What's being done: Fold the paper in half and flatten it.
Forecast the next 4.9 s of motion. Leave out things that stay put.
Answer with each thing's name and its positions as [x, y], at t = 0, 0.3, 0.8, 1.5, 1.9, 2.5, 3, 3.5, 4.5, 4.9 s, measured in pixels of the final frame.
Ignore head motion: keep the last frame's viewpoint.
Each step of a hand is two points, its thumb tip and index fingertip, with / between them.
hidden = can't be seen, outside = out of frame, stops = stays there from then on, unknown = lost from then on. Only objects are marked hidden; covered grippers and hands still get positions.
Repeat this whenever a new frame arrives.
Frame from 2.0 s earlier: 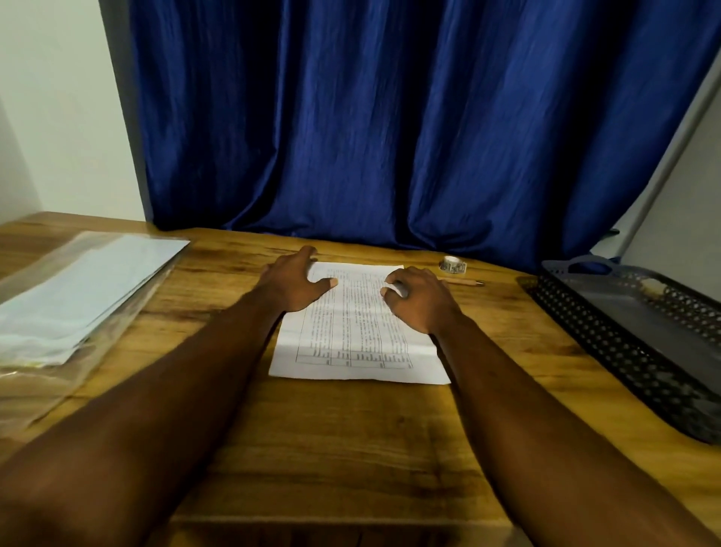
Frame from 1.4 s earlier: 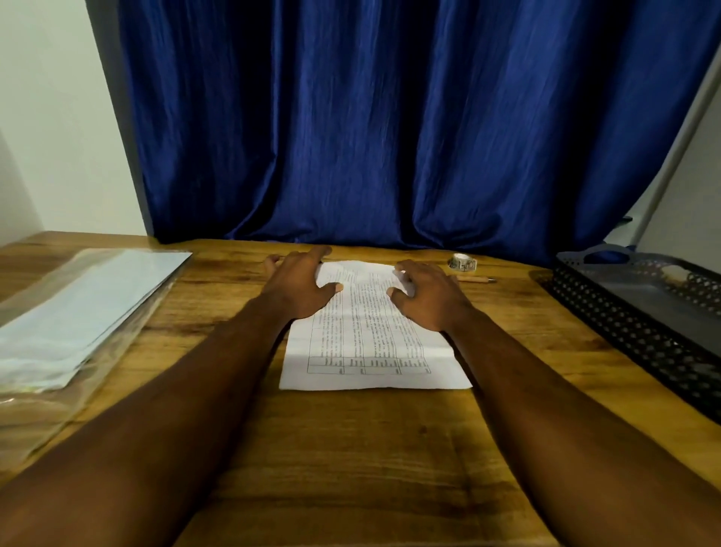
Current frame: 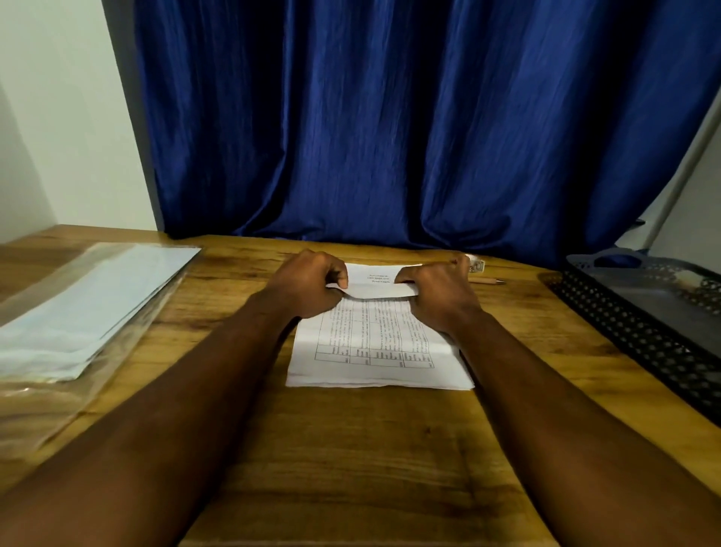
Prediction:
printed white paper sheet: [375, 321] [375, 328] [359, 329] [372, 321] [370, 321] [368, 299] [370, 306] [356, 308] [371, 281] [374, 292]
left hand: [339, 296]/[344, 290] [370, 299]/[342, 297] [353, 292]/[349, 275] [361, 296]/[344, 247] [364, 296]/[347, 253] [339, 271]/[342, 266] [357, 288]/[341, 297] [349, 290]/[345, 273] [351, 270]/[353, 262] [341, 301]/[347, 296]
right hand: [418, 298]/[396, 282] [391, 295]/[395, 284] [365, 293]/[361, 276] [387, 286]/[404, 267] [373, 299]/[394, 267] [402, 279]/[405, 272] [403, 283]/[405, 301] [361, 290]/[365, 273] [389, 284]/[403, 254] [413, 294]/[399, 289]

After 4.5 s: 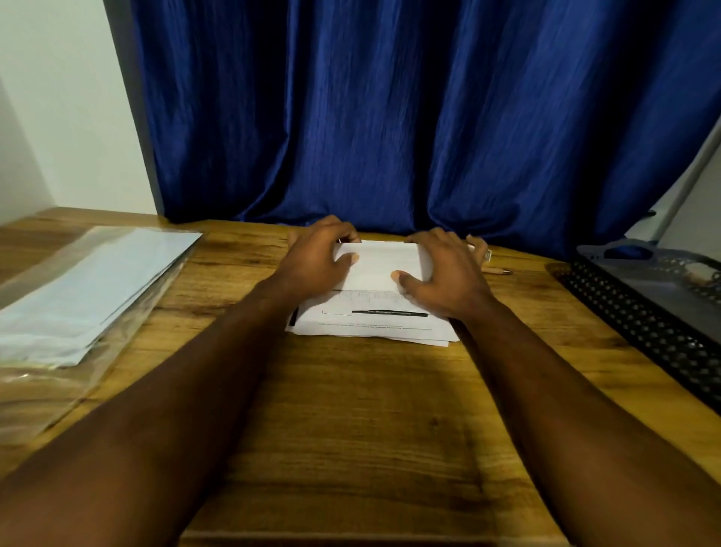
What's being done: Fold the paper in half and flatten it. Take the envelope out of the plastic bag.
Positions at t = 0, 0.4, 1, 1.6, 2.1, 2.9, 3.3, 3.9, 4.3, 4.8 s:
printed white paper sheet: [380, 268] [383, 281] [358, 284] [376, 286] [342, 276] [329, 287] stops
clear plastic bag of envelopes: [86, 298] [86, 298] [86, 298] [86, 298] [86, 298] [179, 274] [216, 280] [202, 280] stops
left hand: [357, 257]/[359, 248] [346, 288]/[352, 283] [355, 278]/[357, 260] [356, 278]/[345, 256] [318, 263]/[287, 239] [239, 284]/[220, 273] [250, 267]/[235, 261] [174, 308]/[212, 286] [179, 286]/[186, 283] [189, 276]/[194, 282]
right hand: [396, 272]/[410, 241] [420, 282]/[405, 278] [365, 279]/[363, 260] [401, 278]/[406, 266] [374, 268]/[374, 248] [284, 279]/[279, 253] [262, 281]/[261, 263] [207, 277]/[205, 259] [192, 299]/[198, 273] [222, 301]/[221, 284]

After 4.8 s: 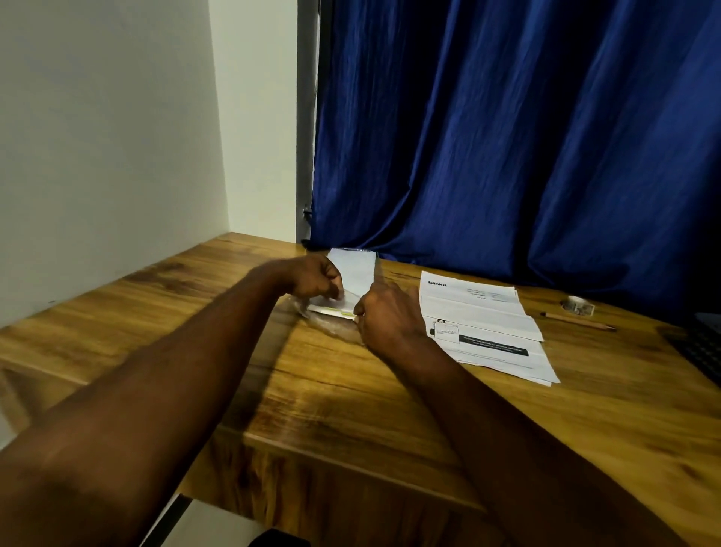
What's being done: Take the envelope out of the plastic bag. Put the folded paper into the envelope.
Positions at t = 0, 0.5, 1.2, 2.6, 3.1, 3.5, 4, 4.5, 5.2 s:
long white envelope: [350, 281] [350, 281] [352, 288] [345, 289] [377, 259] [409, 249] [433, 247] [469, 268] [494, 294]
clear plastic bag of envelopes: [344, 295] [343, 298] [343, 298] [341, 300] [336, 301] [336, 308] [347, 304] [412, 265] [412, 265]
left hand: [336, 295]/[338, 300] [339, 295]/[342, 297] [342, 291]/[347, 294] [338, 294]/[342, 294] [335, 292]/[342, 298] [348, 305]/[331, 288] [358, 295]/[352, 277] [432, 259]/[439, 286] [509, 272]/[504, 289]
right hand: [360, 317]/[358, 304] [364, 320]/[360, 317] [358, 326]/[353, 298] [363, 288]/[361, 283] [440, 217]/[432, 215] [517, 212]/[514, 210] [538, 237]/[533, 229] [544, 242]/[545, 233] [544, 234]/[525, 236]

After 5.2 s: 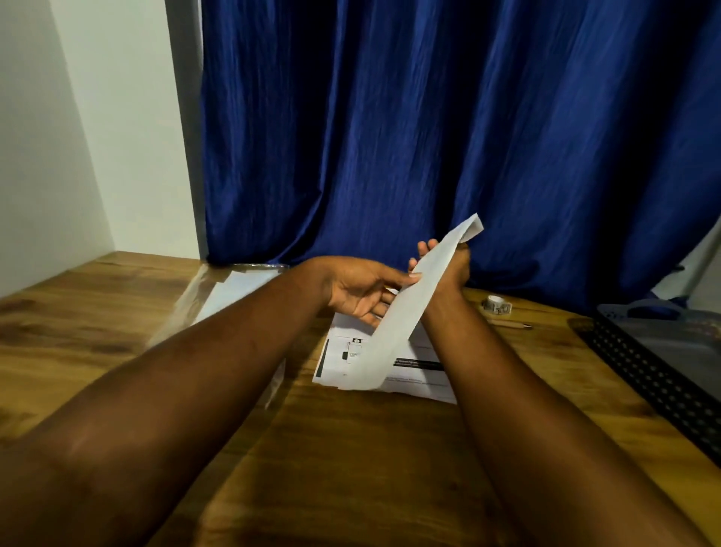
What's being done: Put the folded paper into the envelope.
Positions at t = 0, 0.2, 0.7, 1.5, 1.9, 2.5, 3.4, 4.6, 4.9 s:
printed white paper sheet: [358, 335] [358, 335] [358, 335] [358, 335] [358, 335] hidden hidden [400, 325] [420, 284]
long white envelope: [410, 305] [392, 292] [340, 311] [334, 318] [329, 311] [319, 319] [327, 322] [317, 323] [316, 322]
left hand: [418, 282]/[417, 300] [396, 274]/[400, 283] [355, 272]/[344, 288] [396, 344]/[392, 269] [383, 317]/[385, 297] [381, 328]/[374, 309] [368, 288]/[365, 278] [350, 293]/[347, 278] [349, 291]/[347, 277]
right hand: [454, 237]/[436, 240] [447, 240]/[447, 243] [406, 301]/[407, 293] [409, 315]/[407, 295] [422, 294]/[424, 289] [395, 313]/[407, 308] [401, 310]/[393, 300] [397, 338]/[397, 302] [440, 285]/[440, 282]

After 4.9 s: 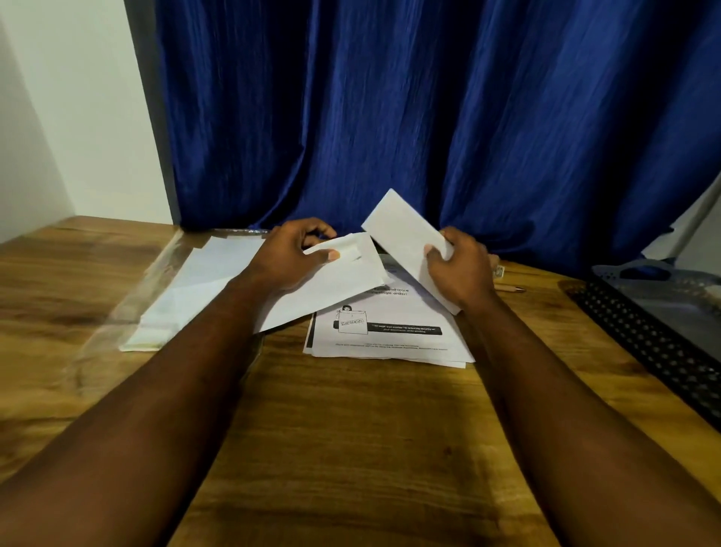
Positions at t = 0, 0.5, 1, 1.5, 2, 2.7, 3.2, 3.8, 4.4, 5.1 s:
printed white paper sheet: [412, 245] [425, 255] [411, 285] [407, 292] [404, 299] [397, 299] [389, 293] [381, 291] [370, 291] [374, 291]
long white envelope: [302, 288] [286, 292] [280, 298] [272, 300] [268, 301] [272, 297] [270, 296] [271, 295] [272, 295] [278, 295]
left hand: [336, 254]/[334, 239] [330, 260]/[326, 247] [334, 263]/[330, 247] [340, 246]/[338, 257] [347, 250]/[341, 263] [355, 256]/[352, 268] [349, 250]/[349, 260] [348, 242]/[346, 250] [349, 239]/[347, 247] [355, 243]/[351, 254]
right hand: [432, 247]/[432, 244] [436, 239]/[438, 239] [411, 267]/[412, 264] [406, 276]/[409, 277] [395, 280]/[399, 288] [392, 277]/[394, 258] [405, 271]/[406, 260] [397, 272]/[404, 252] [372, 268]/[381, 251] [367, 279]/[377, 257]

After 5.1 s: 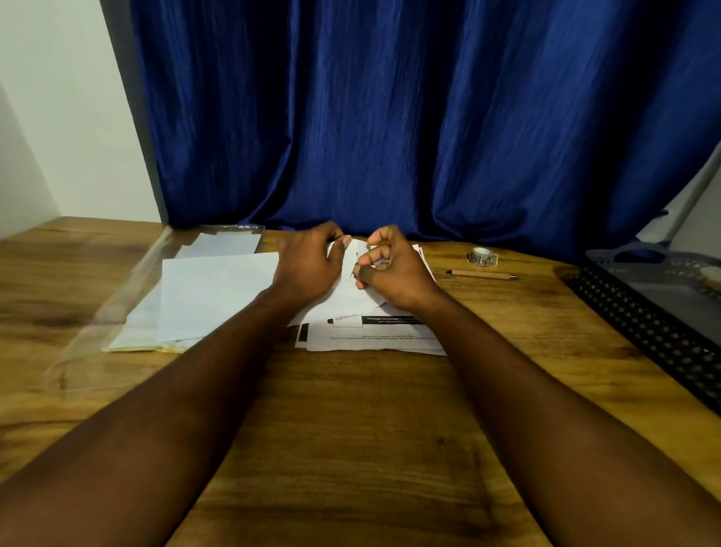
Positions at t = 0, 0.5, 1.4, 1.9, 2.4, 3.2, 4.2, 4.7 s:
long white envelope: [267, 290] [269, 293] [273, 295] [273, 293] [275, 296] [275, 307] stops
left hand: [344, 235]/[340, 247] [339, 232]/[336, 246] [343, 236]/[341, 251] [347, 238]/[346, 250] [348, 238]/[345, 251] [349, 281]/[358, 277] [347, 277]/[350, 275] [359, 284]/[345, 266]
right hand: [357, 271]/[367, 248] [359, 261]/[355, 255] [353, 267]/[351, 274] [356, 263]/[353, 268] [352, 266]/[358, 281] [385, 278]/[383, 263] [355, 285]/[364, 272] [375, 312]/[370, 283]

